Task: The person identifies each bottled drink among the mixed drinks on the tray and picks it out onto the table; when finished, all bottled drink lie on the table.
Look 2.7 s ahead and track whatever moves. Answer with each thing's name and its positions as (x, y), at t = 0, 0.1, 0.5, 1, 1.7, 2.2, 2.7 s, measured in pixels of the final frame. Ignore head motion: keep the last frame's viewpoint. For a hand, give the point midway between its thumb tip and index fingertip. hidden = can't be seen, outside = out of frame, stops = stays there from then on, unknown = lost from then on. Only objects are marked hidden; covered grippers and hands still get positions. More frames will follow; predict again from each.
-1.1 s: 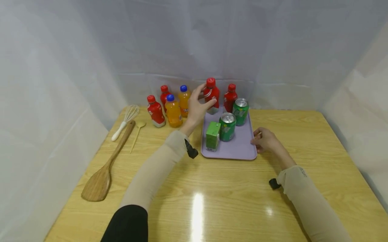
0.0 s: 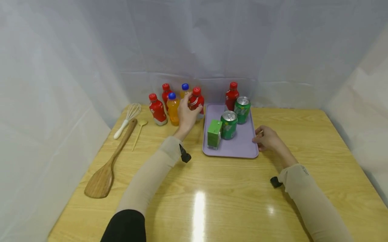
left hand: (193, 100) (193, 100) (190, 103) (189, 104) (189, 100) (208, 92) (217, 93)

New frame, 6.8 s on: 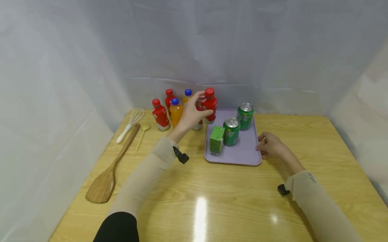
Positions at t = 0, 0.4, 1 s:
small red bottle: hidden (197, 114) (180, 121)

